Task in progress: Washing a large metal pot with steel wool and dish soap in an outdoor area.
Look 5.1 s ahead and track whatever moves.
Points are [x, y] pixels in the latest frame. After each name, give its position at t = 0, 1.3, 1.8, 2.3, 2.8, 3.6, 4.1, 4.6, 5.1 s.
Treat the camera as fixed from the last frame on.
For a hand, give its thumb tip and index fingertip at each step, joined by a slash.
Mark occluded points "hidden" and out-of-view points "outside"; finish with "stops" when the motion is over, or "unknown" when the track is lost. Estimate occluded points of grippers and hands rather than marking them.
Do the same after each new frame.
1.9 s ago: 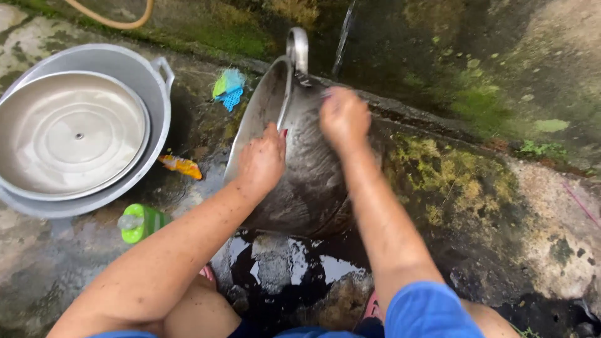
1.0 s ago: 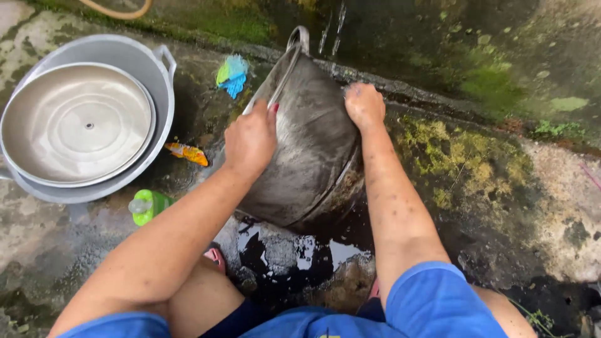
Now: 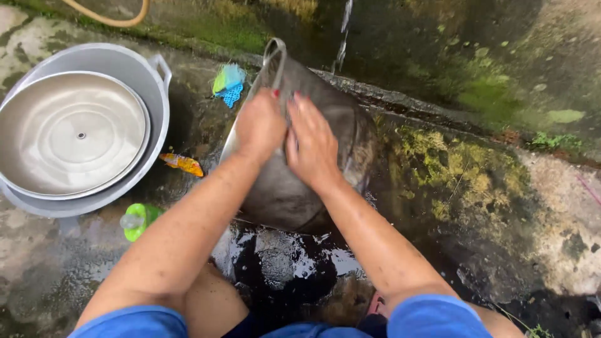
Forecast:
steel wool scrubber: hidden [320, 95] [294, 120] [339, 95] [329, 94] [310, 90] [339, 72] [346, 64] [337, 75]
left hand: [272, 106]/[268, 112] [269, 77]/[268, 84] [275, 79]/[275, 89] [276, 81]/[273, 91] [268, 98]/[265, 103] [294, 103]/[289, 111] [301, 116]/[295, 123] [300, 128]/[291, 138] [301, 107]/[294, 118]
right hand: [292, 130]/[289, 104] [318, 96]/[319, 83] [305, 114]/[299, 89] [338, 97]/[336, 89] [343, 83]/[341, 89] [323, 68]/[331, 42] [347, 54]/[344, 62] [352, 61]/[354, 62] [334, 69]/[336, 68]

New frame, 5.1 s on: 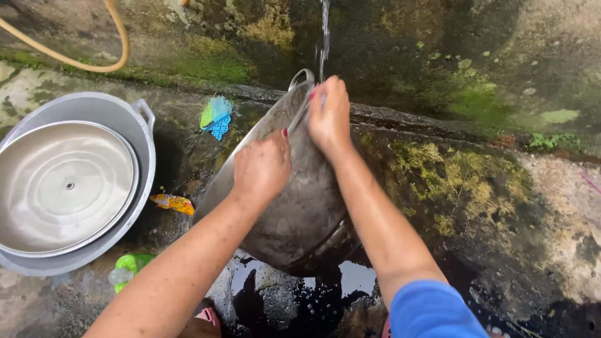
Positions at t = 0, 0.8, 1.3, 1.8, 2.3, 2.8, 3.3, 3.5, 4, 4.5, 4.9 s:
large metal pot: [289, 183] [303, 170] [295, 171] [297, 167] [295, 172] [292, 186] [299, 180] [305, 179] [298, 182] [300, 177] [301, 178]
steel wool scrubber: [319, 100] [306, 126] [302, 133] [332, 109] [317, 110] [315, 106] [334, 90] [306, 125] [328, 97] [332, 89] [326, 98]
left hand: [285, 135]/[280, 145] [289, 101]/[288, 118] [290, 89]/[288, 117] [265, 192]/[258, 170] [276, 148]/[272, 143] [271, 126]/[272, 139] [288, 115]/[285, 136] [283, 110]/[283, 123] [288, 109]/[290, 127] [286, 105]/[289, 114] [283, 103]/[282, 103]
right hand: [316, 94]/[317, 93] [301, 113]/[304, 113] [285, 130]/[292, 120] [331, 93]/[340, 83] [313, 108]/[320, 92] [312, 101]/[311, 101] [325, 85]/[328, 83] [291, 122]/[293, 118] [319, 92]/[321, 91] [324, 85]/[326, 84] [317, 94]/[319, 92]

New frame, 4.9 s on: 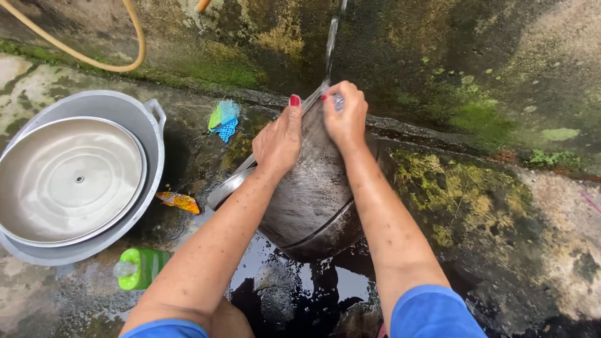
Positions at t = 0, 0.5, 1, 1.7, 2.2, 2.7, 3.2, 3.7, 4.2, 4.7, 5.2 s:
large metal pot: [308, 180] [300, 180] [301, 177] [295, 190] [302, 180] [298, 183] [293, 187] [303, 186] [300, 182] [307, 169] [303, 178]
steel wool scrubber: [337, 101] [318, 91] [285, 113] [288, 135] [289, 151] [305, 115] [325, 103] hidden hidden hidden hidden
left hand: [294, 105]/[292, 105] [286, 109]/[287, 120] [276, 111]/[277, 127] [282, 127]/[275, 129] [277, 125]/[272, 129] [288, 136]/[280, 134] [292, 149]/[284, 143] [273, 149]/[271, 145] [263, 130]/[261, 126] [270, 117]/[269, 108] [274, 124]/[276, 122]
right hand: [327, 97]/[330, 95] [318, 100]/[321, 90] [285, 118]/[294, 112] [300, 98]/[300, 92] [285, 145]/[283, 116] [310, 120]/[308, 105] [329, 93]/[330, 86] [349, 124]/[346, 131] [312, 131]/[311, 125] [301, 175]/[301, 150] [310, 140]/[310, 120]

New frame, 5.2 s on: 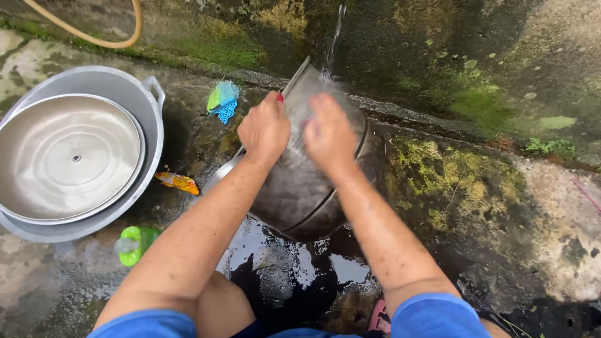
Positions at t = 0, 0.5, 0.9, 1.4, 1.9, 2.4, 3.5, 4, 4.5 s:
large metal pot: [305, 158] [299, 169] [294, 170] [295, 186] [298, 179] [293, 184] [317, 156] [314, 142] [310, 163]
steel wool scrubber: hidden [320, 86] [311, 90] [331, 95] hidden hidden hidden [301, 73] [333, 84]
left hand: [277, 102]/[279, 101] [279, 128]/[271, 136] [251, 144]/[247, 155] [237, 175]/[235, 180] [272, 150]/[268, 160] [236, 172]/[229, 188] [274, 147]/[284, 121] [281, 153]/[280, 113] [286, 143]/[295, 99]
right hand: [313, 119]/[314, 99] [326, 66]/[320, 71] [309, 66]/[308, 73] [326, 78]/[324, 88] [290, 123]/[291, 124] [330, 100]/[328, 107] [296, 91]/[297, 93] [300, 68]/[299, 71] [324, 79]/[323, 73]

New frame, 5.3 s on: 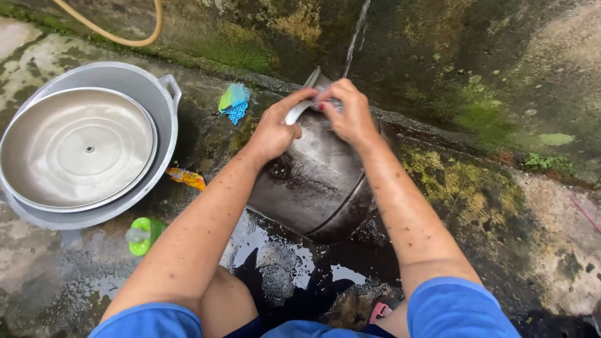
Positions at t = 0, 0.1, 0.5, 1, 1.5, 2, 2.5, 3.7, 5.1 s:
large metal pot: [315, 161] [315, 162] [314, 162] [311, 164] [327, 160] [326, 159] [324, 158] [336, 156] [334, 150]
steel wool scrubber: [332, 105] [346, 105] [342, 106] [337, 97] [335, 101] [332, 104] [330, 108] hidden hidden
left hand: [295, 135]/[313, 90] [298, 135]/[317, 98] [295, 136]/[316, 101] [304, 134]/[316, 101] [317, 90]/[325, 90] [324, 86]/[330, 86] [323, 81]/[330, 83] [325, 84]/[326, 80] [327, 75]/[329, 72]
right hand: [327, 106]/[328, 100] [333, 104]/[333, 99] [334, 101]/[335, 97] [335, 99]/[336, 93] [323, 114]/[323, 111] [327, 114]/[326, 111] [331, 106]/[331, 103] [319, 113]/[318, 113] [316, 126]/[312, 123]

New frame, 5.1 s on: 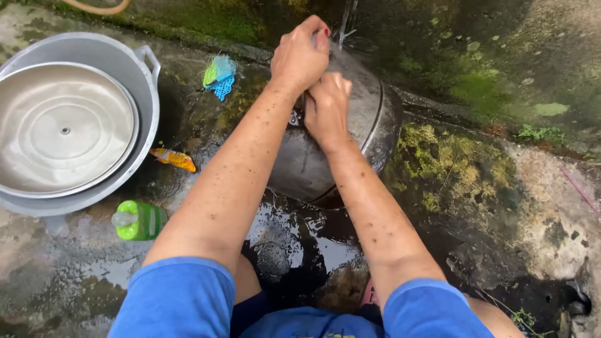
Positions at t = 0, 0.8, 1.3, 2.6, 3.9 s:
steel wool scrubber: hidden hidden [311, 132] [324, 123] [364, 96]
left hand: [322, 38]/[324, 36] [322, 30]/[323, 29] [323, 33]/[323, 31] [325, 29]/[327, 29] [340, 52]/[305, 16]
right hand: [311, 97]/[307, 94] [312, 104]/[309, 104] [314, 138]/[309, 135] [276, 131]/[278, 120] [360, 89]/[361, 88]

